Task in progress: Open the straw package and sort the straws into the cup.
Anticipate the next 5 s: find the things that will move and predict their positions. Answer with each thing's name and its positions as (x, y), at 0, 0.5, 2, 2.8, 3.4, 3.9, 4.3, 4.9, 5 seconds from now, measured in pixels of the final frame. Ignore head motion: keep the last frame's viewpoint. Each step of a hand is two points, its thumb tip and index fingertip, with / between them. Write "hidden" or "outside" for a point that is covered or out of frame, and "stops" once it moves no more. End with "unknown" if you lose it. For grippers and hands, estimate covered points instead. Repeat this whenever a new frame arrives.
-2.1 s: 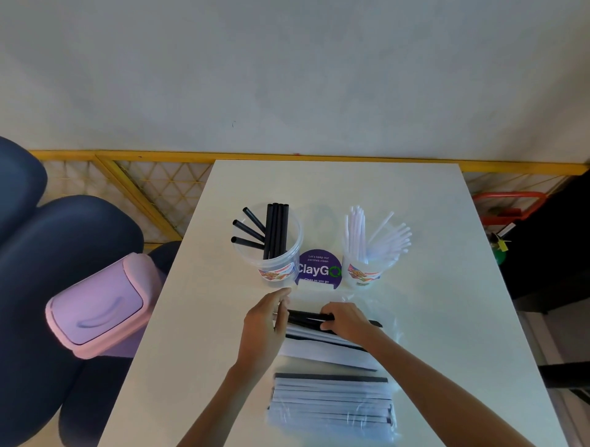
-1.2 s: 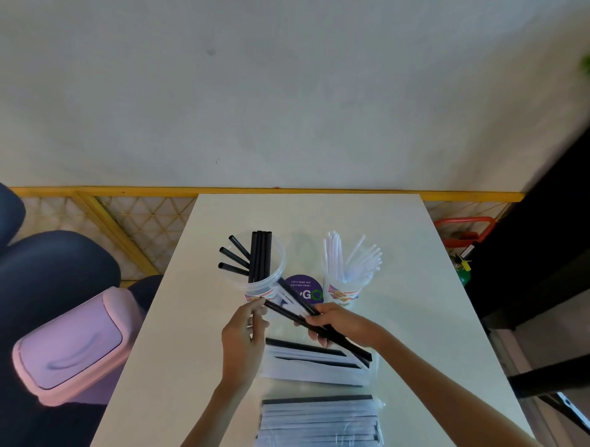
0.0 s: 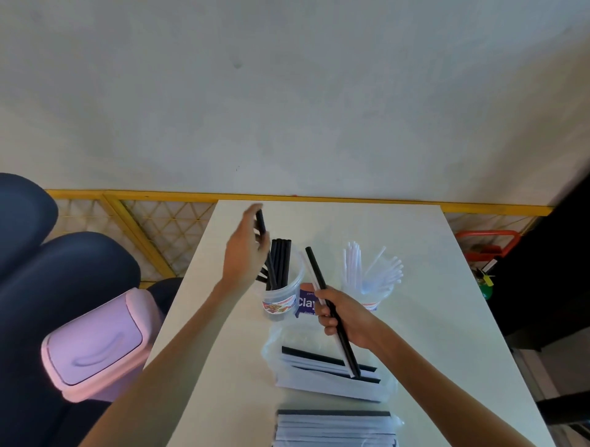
black straw: (333, 312) (325, 310) (272, 260) hidden hidden hidden hidden hidden hidden
few white wrapped straws: (325, 312) (324, 308) (333, 303) (360, 291) (371, 259) hidden hidden hidden hidden
pair of black straws: hidden hidden hidden hidden hidden hidden (329, 358) (320, 367) (318, 366)
left hand: (265, 230)/(259, 203) (268, 257)/(269, 234) (266, 261)/(266, 241) (352, 241)/(353, 241) (372, 234)/(380, 220) (373, 258)/(376, 237) (326, 282)/(328, 270) (294, 337)/(295, 326) (292, 337)/(293, 327)
right hand: (316, 293)/(300, 288) (315, 291)/(302, 293) (323, 283)/(310, 283) (358, 278)/(341, 280) (365, 308)/(357, 312) (358, 316)/(350, 322) (331, 360)/(323, 350) (320, 370)/(320, 348) (320, 370)/(322, 351)

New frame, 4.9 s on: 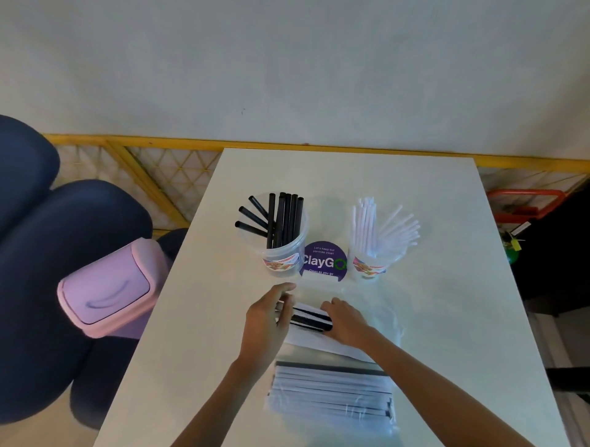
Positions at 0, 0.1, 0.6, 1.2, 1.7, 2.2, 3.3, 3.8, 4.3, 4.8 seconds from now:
pair of black straws: (321, 323) (319, 323) (331, 315) (341, 302) (352, 293) (355, 292) (426, 310) (431, 307) (390, 294) (332, 287)
few white wrapped straws: hidden hidden hidden hidden (343, 299) (335, 283) (375, 200) hidden hidden hidden
left hand: (291, 298)/(294, 286) (289, 297)/(292, 287) (289, 292)/(293, 283) (279, 262)/(288, 256) (324, 244)/(325, 256) (327, 242)/(328, 252) (374, 169)/(373, 125) (368, 234)/(383, 214) (379, 220)/(371, 221) (322, 230)/(322, 238)
right hand: (320, 327)/(322, 306) (321, 327)/(324, 308) (321, 318)/(330, 313) (317, 301)/(323, 310) (324, 273)/(316, 279) (330, 268)/(313, 273) (404, 282)/(381, 272) (429, 264)/(396, 275) (383, 254)/(372, 269) (323, 245)/(299, 256)

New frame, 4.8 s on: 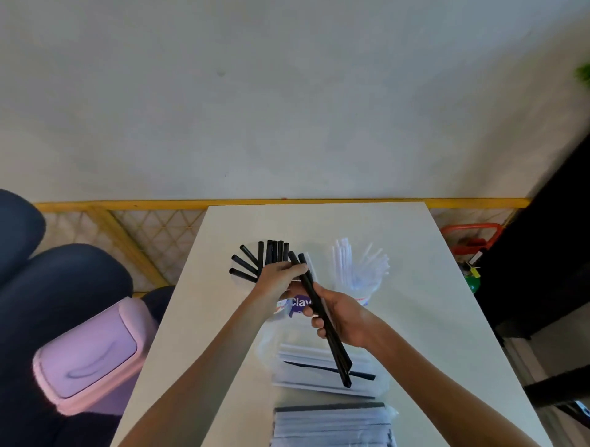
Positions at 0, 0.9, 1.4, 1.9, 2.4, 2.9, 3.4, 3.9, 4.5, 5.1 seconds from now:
pair of black straws: (322, 318) (246, 253) hidden hidden hidden hidden hidden hidden hidden hidden
single white wrapped straw: (324, 302) (309, 307) (312, 304) (317, 303) (331, 255) (360, 257) hidden hidden hidden hidden
left hand: (307, 268)/(308, 274) (246, 234)/(245, 214) (254, 260)/(252, 251) (295, 255)/(278, 231) (314, 215)/(304, 192) (360, 241)/(365, 221) (354, 260)/(361, 239) (326, 280)/(333, 269) (291, 334)/(299, 331) (281, 335)/(289, 331)
right hand: (310, 281)/(289, 293) (291, 280)/(276, 286) (296, 279)/(279, 283) (301, 279)/(284, 284) (350, 271)/(321, 289) (368, 310)/(354, 310) (368, 311)/(356, 311) (337, 345)/(329, 355) (323, 365)/(318, 340) (325, 363)/(322, 346)

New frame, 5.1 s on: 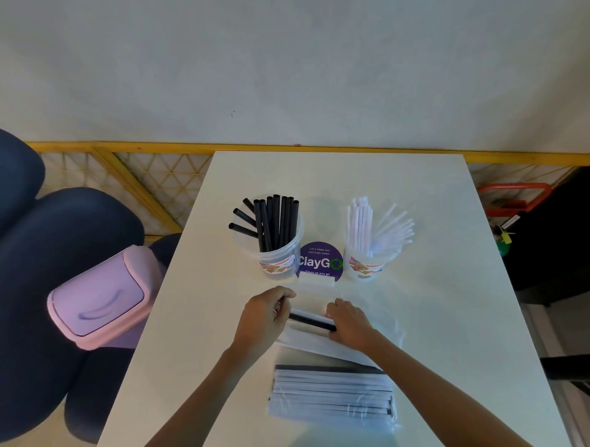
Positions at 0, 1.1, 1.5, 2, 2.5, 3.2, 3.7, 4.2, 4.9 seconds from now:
black straw: (330, 326) (345, 306) (361, 284) (379, 285) (413, 290) (446, 293) (441, 288) (422, 282) (436, 293)
bunch of white wrapped straws: hidden (337, 308) (349, 282) (360, 277) (379, 264) (383, 216) hidden hidden hidden
few white wrapped straws: hidden hidden hidden hidden (402, 288) (433, 288) (429, 285) (410, 277) (383, 174)
left hand: (285, 300)/(294, 296) (285, 288)/(296, 284) (297, 258)/(301, 258) (346, 238)/(337, 253) (362, 221)/(365, 225) (385, 190)/(390, 147) (381, 227)/(387, 204) (410, 224)/(407, 217) (382, 137)/(366, 87)
right hand: (331, 326)/(330, 308) (330, 313)/(340, 313) (334, 266)/(321, 275) (352, 260)/(336, 267) (386, 263)/(362, 270) (420, 266)/(402, 265) (419, 257)/(395, 256) (400, 251)/(375, 248) (418, 260)/(393, 257)

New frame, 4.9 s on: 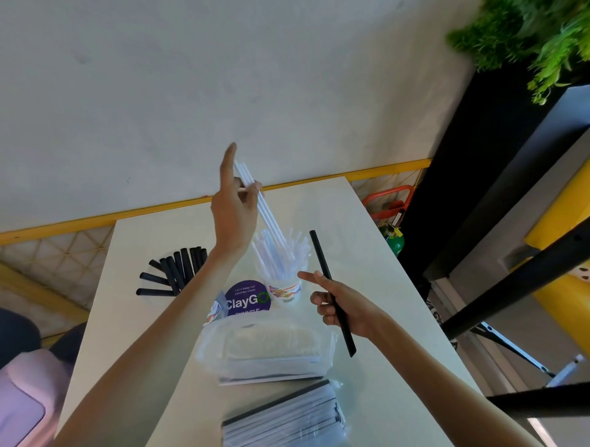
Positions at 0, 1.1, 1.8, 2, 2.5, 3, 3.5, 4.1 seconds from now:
black straw: (333, 293) (320, 291) (200, 242) (141, 232) (167, 279) hidden hidden hidden
open clear plastic straw bag: (269, 348) (269, 348) (269, 348) (269, 348) (269, 348) (269, 348) (269, 348) (276, 371)
left hand: (253, 180)/(228, 146) (285, 249)/(276, 229) (171, 204)/(145, 179) (115, 200)/(87, 170) (164, 273)/(162, 253) (165, 272)/(155, 261) (239, 317)/(248, 309) (236, 395)/(242, 401)
right hand: (313, 270)/(296, 274) (298, 270)/(284, 276) (237, 298)/(239, 307) (226, 304)/(224, 310) (229, 304)/(228, 309) (231, 309)/(231, 313) (262, 341)/(255, 346) (265, 382)/(259, 351)

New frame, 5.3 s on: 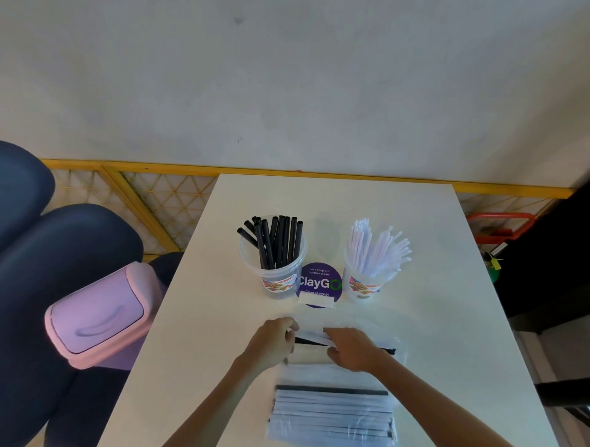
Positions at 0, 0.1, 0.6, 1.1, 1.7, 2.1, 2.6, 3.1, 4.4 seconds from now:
black straw: (341, 347) (341, 345) (334, 333) (346, 324) (364, 311) (386, 316) (421, 326) (424, 320) (316, 229)
few white wrapped straws: (330, 342) (332, 341) (343, 339) (344, 321) (356, 311) (371, 310) (359, 199) (377, 243) hidden
single white wrapped straw: hidden hidden hidden hidden (371, 308) (397, 317) (431, 328) (432, 321) (371, 326)
left hand: (289, 328)/(297, 330) (290, 325)/(298, 325) (285, 305)/(289, 311) (271, 281)/(280, 283) (341, 261)/(338, 270) (360, 263)/(361, 272) (347, 165)/(338, 149) (381, 233)/(387, 213) (289, 180)/(280, 173)
right hand: (329, 343)/(327, 334) (327, 342)/(328, 337) (325, 329)/(328, 333) (326, 315)/(323, 323) (339, 280)/(333, 294) (362, 284)/(340, 287) (399, 293)/(379, 285) (406, 292)/(385, 283) (345, 272)/(326, 278)

